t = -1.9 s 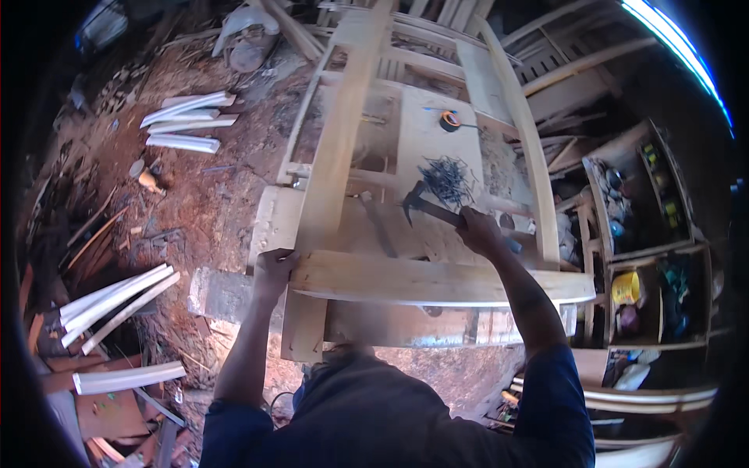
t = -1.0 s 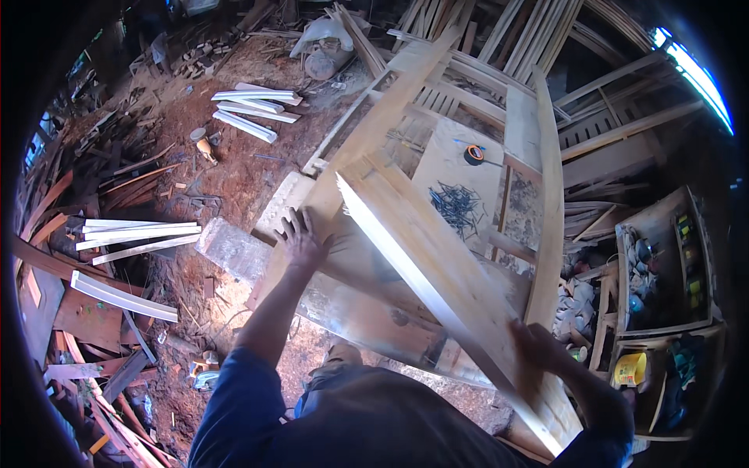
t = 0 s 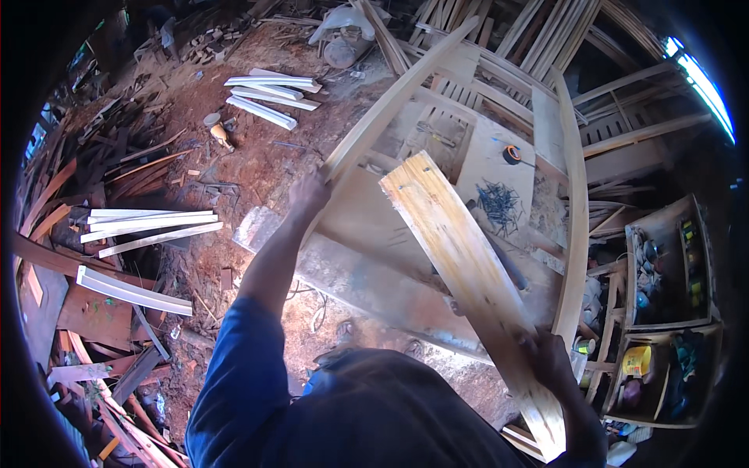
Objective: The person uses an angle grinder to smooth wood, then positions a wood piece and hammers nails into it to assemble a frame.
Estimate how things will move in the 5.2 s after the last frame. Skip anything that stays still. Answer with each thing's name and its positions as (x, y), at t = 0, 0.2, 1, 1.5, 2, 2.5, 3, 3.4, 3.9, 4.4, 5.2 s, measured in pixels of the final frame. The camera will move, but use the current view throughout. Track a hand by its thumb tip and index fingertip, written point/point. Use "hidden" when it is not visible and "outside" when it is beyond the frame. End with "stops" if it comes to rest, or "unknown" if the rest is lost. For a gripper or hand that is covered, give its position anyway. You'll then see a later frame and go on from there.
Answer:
claw hammer with wooden handle: (501, 255) (501, 255) (501, 255) (501, 255) (499, 253) (500, 252) (500, 252) (500, 252) (500, 252) (496, 246) (615, 392)
short wide wooden plank: (482, 287) (458, 281) (443, 237) (435, 249) (457, 331) (459, 350) (489, 351) (492, 350) (483, 341) (483, 342) (550, 357)
long wooden plank: (380, 111) (380, 100) (347, 125) (383, 93) (395, 101) stops
long wooden plank: (577, 199) (577, 199) (577, 199) (577, 199) (577, 199) (583, 243) (601, 269) (607, 275) (612, 257) (626, 320) (626, 320)
left hand: (332, 181)/(320, 170) (329, 161)/(316, 152) (254, 295)/(239, 283) (314, 193)/(301, 180) (425, 305)/(444, 275) (439, 328)/(452, 308) (450, 347)/(453, 323) (467, 344)/(467, 319) (463, 344)/(462, 321) (459, 343)/(457, 318) (561, 374)/(573, 368)
right hand: (519, 340)/(523, 339) (495, 328)/(509, 327) (466, 275)/(478, 277) (435, 279)/(459, 272) (522, 288)/(539, 285) (557, 305)/(577, 299) (579, 316)/(584, 304) (578, 316)/(583, 309) (580, 307)/(586, 303) (492, 259)/(495, 252) (604, 394)/(596, 397)

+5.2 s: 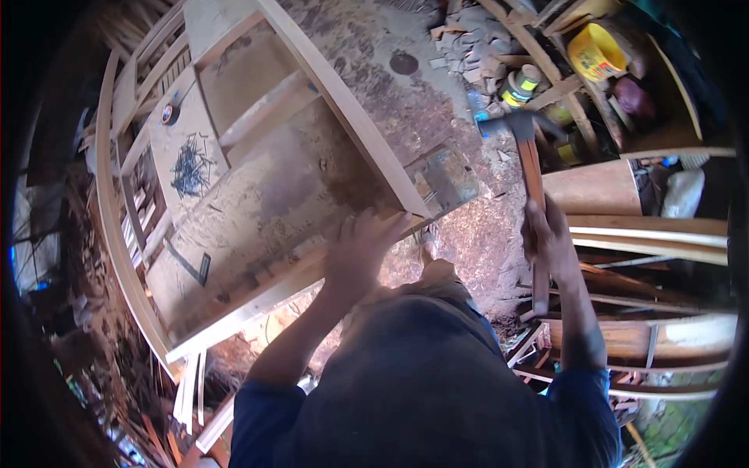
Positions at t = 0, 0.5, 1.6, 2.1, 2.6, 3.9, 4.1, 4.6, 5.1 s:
claw hammer with wooden handle: (535, 197) (474, 204) (477, 223) (482, 213) (481, 216) (583, 166) (551, 186) (524, 210) (492, 238)
short wide wooden plank: (287, 284) (297, 276) (292, 280) (295, 278) (295, 277) (306, 275) (306, 271) (302, 272) (291, 280)
left hand: (384, 242)/(399, 216) (400, 252)/(416, 218) (384, 245)/(383, 208) (394, 240)/(408, 217) (389, 239)/(402, 212) (385, 249)/(404, 217) (388, 248)/(407, 217) (384, 249)/(405, 219) (373, 253)/(394, 222)
right hand: (525, 200)/(520, 207) (474, 215)/(473, 230) (478, 234)/(480, 246) (489, 226)/(488, 239) (485, 234)/(487, 245) (578, 170)/(574, 186) (543, 190)/(535, 204) (543, 201)/(536, 213) (580, 187)/(569, 197)

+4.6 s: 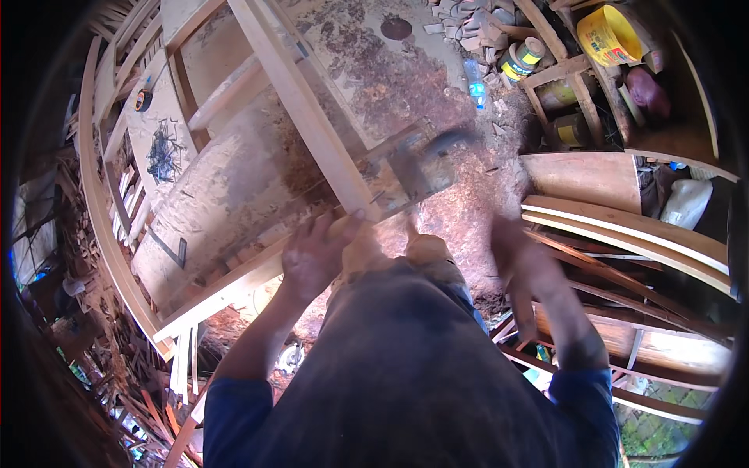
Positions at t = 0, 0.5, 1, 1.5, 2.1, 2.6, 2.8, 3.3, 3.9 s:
claw hammer with wooden handle: (491, 216) (454, 244) (462, 248) (502, 224) (482, 230) (525, 195) (505, 215) (554, 218) (410, 198)
left hand: (340, 243)/(360, 214) (330, 246)/(349, 217) (334, 248)/(345, 217) (311, 254)/(298, 220) (313, 251)/(299, 221) (314, 255)/(299, 228) (315, 254)/(300, 227) (311, 257)/(300, 227) (309, 251)/(295, 227)
right hand: (520, 202)/(511, 214) (567, 190)/(552, 201) (485, 238)/(484, 256) (505, 224)/(503, 250) (484, 226)/(485, 241) (529, 201)/(526, 216) (515, 210)/(508, 215) (553, 215)/(545, 222) (421, 221)/(421, 195)

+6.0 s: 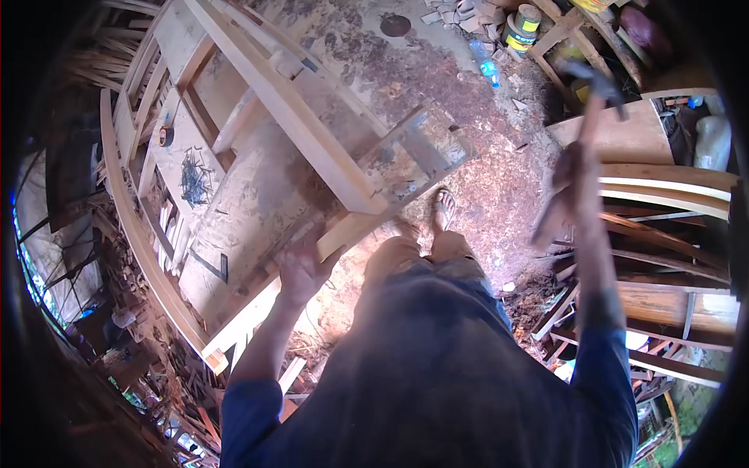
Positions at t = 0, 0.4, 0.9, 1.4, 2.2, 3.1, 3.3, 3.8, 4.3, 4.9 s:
claw hammer with wooden handle: (580, 146) (474, 226) (448, 320) (345, 296) (334, 294) (354, 304) (356, 357) (324, 277) (355, 311) (388, 361)
short wide wooden plank: (283, 278) (276, 280) (297, 244) stops
long wooden plank: (275, 94) (275, 94) (242, 84) (239, 74) (237, 82) (240, 81) (239, 81) (239, 77) (230, 74) (232, 76)
left hand: (342, 244)/(326, 221) (334, 255)/(320, 231) (340, 173)/(354, 124) (342, 175)/(349, 130) (337, 176)/(342, 124) (338, 171)/(343, 121) (338, 171)/(341, 121) (336, 166)/(338, 120) (329, 160)/(329, 113) (323, 160)/(327, 110)
right hand: (574, 145)/(567, 163) (470, 229)/(470, 245) (442, 320)/(439, 325) (332, 296)/(349, 278) (340, 287)/(327, 282) (364, 313)/(347, 310) (376, 358)/(360, 348) (364, 294)/(346, 292) (362, 304)/(348, 303) (396, 351)/(382, 343)

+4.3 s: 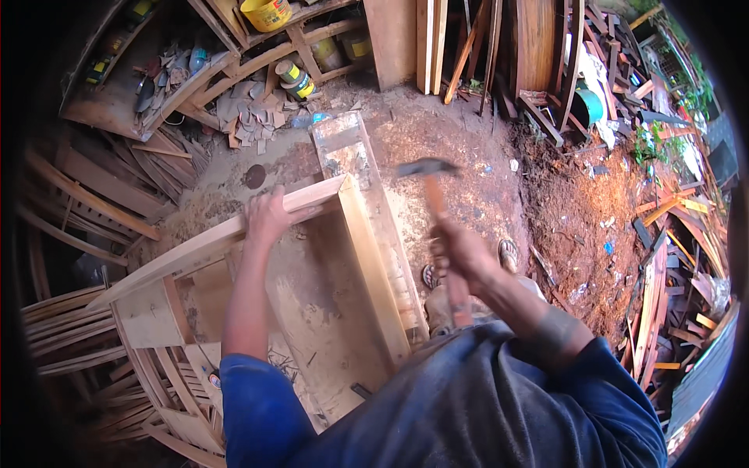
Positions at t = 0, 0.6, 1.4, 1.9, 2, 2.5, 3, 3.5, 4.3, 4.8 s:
claw hammer with wooden handle: (445, 232) (507, 219) (394, 259) (405, 247) (469, 230) (508, 233) (478, 235) (402, 253) (424, 214) (392, 122)
short wide wooden plank: (377, 283) (377, 283) (377, 283) (377, 283) (377, 283) (377, 283) (377, 283) (377, 283) (377, 283) (376, 330)
long wooden plank: (205, 242) (207, 243) (208, 242) (205, 244) (207, 249) (203, 246) (207, 244) (209, 242) (203, 249) (247, 219)
left hand: (313, 211)/(281, 197) (312, 217)/(279, 199) (315, 213)/(283, 197) (310, 208)/(279, 188) (310, 217)/(278, 194) (306, 215)/(276, 198) (310, 213)/(277, 197) (308, 217)/(278, 201) (309, 221)/(274, 208) (375, 247)/(336, 251)
right hand: (437, 219)/(436, 238) (497, 206)/(488, 220) (404, 242)/(403, 259) (421, 229)/(418, 245) (464, 215)/(461, 232) (509, 206)/(497, 220) (483, 211)/(468, 224) (429, 229)/(425, 244) (413, 225)/(425, 226) (388, 136)/(396, 132)

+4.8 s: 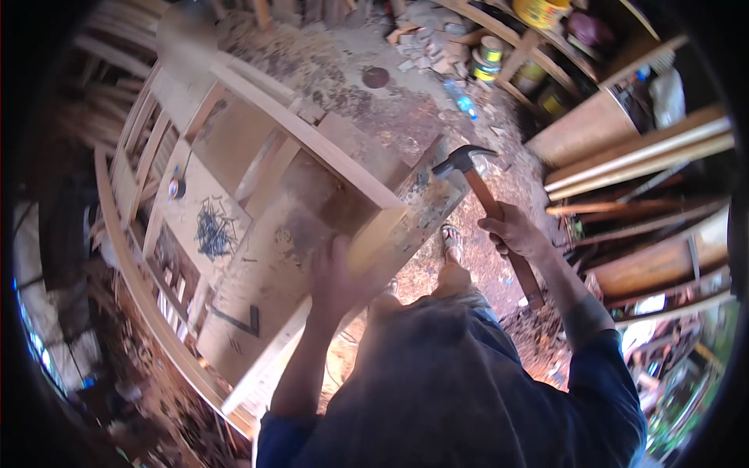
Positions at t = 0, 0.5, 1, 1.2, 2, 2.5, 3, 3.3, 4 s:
claw hammer with wooden handle: (496, 216) (496, 198) (515, 133) (496, 176) (560, 158) (579, 127) (577, 107) (558, 166) (518, 197)
short wide wooden plank: (307, 307) (328, 312) (330, 312) (328, 311) (339, 308) (333, 307) (331, 308) stops
left hand: (373, 268)/(347, 237) (386, 258)/(370, 248) (389, 262)/(381, 247) (388, 266)/(378, 248) (385, 265)/(369, 255) (387, 262)/(370, 251) (388, 266)/(370, 256) stops
right hand: (480, 222)/(488, 225) (490, 202)/(494, 209) (510, 126)/(506, 139) (496, 174)/(500, 187) (555, 143)/(554, 162) (574, 111)/(572, 120) (565, 96)/(568, 111) (554, 167)/(556, 179) (547, 161)/(537, 180)

